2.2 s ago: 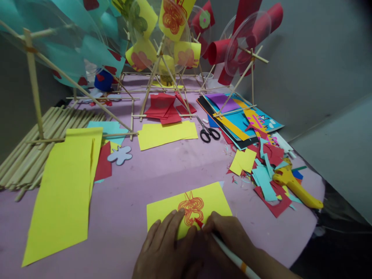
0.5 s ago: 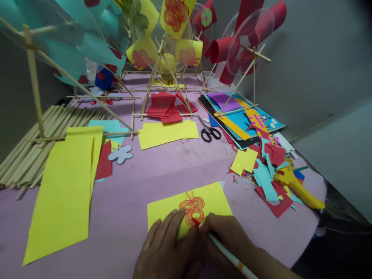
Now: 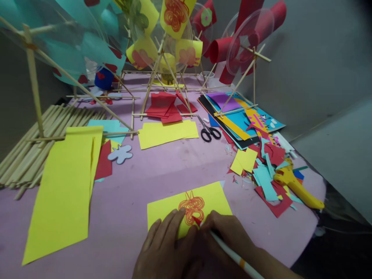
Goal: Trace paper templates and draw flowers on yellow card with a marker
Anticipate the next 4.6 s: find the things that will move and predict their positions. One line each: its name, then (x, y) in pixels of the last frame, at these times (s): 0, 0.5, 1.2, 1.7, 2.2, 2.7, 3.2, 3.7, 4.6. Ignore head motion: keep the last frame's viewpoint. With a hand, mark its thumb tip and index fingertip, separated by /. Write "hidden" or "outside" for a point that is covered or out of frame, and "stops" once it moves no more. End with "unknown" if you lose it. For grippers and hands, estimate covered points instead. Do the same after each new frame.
right hand: (201, 234)/(202, 237) (204, 234)/(206, 240) (203, 233)/(202, 236) (209, 230)/(205, 232) (211, 231)/(207, 234) (211, 234)/(207, 237) (206, 232)/(203, 237) (202, 233)/(204, 238) (206, 232)/(205, 236)

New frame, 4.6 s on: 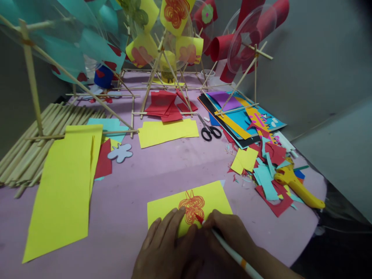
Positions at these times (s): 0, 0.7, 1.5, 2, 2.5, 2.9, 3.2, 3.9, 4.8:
white marker with red tip: (230, 250) (234, 252) (231, 252) (231, 251) (232, 246) (245, 233) (229, 228) (223, 227) (224, 229)
right hand: (206, 230)/(205, 235) (210, 233)/(204, 236) (208, 232)/(206, 238) (207, 231)/(207, 236) (209, 227)/(207, 230) (208, 213)/(209, 215) (200, 214)/(203, 218) (199, 214)/(201, 221) (200, 216)/(202, 224)

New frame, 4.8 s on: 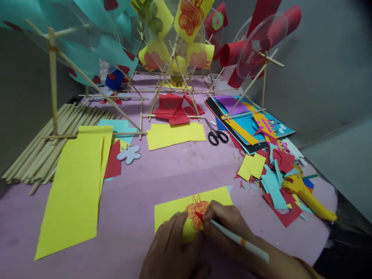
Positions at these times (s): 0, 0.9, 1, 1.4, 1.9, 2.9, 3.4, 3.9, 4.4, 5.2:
yellow card with red butterfly drawing: (196, 215) (196, 215) (196, 215) (196, 215) (196, 215) (196, 215) (196, 215) (197, 215) (199, 171) (198, 153)
white marker with red tip: (232, 236) (231, 235) (230, 236) (229, 234) (230, 234) (252, 223) (254, 208) (245, 213) (289, 182) (243, 157)
left hand: (198, 262)/(199, 228) (201, 265)/(200, 227) (201, 265)/(200, 228) (200, 264)/(200, 227) (203, 264)/(200, 227) (195, 259)/(199, 232) (188, 243)/(182, 224) (175, 235)/(171, 210) (153, 162)/(156, 160) (164, 148)/(159, 154)
right hand: (207, 221)/(209, 230) (205, 221)/(207, 228) (205, 221)/(205, 226) (204, 219)/(205, 224) (206, 220)/(207, 225) (222, 213)/(225, 218) (231, 185)/(228, 186) (224, 201)/(228, 197) (260, 159)/(259, 157) (241, 137)/(240, 141)

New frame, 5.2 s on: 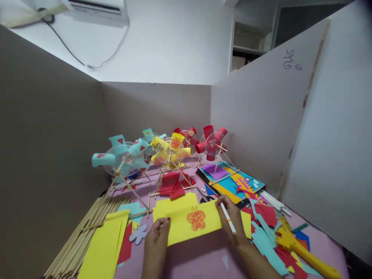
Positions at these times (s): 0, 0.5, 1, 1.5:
yellow card with red butterfly drawing: (195, 220) (211, 195) (207, 196) (210, 196)
white marker with red tip: (227, 217) (242, 207) (236, 208) (242, 209)
right hand: (220, 201)/(221, 204) (234, 196)/(234, 197) (230, 194)/(229, 197) (233, 196)/(233, 198)

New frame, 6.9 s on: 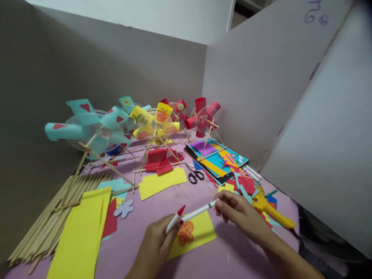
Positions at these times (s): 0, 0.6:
white marker with red tip: (174, 221) (168, 217)
left hand: (182, 222)/(183, 235) (181, 219)/(176, 241)

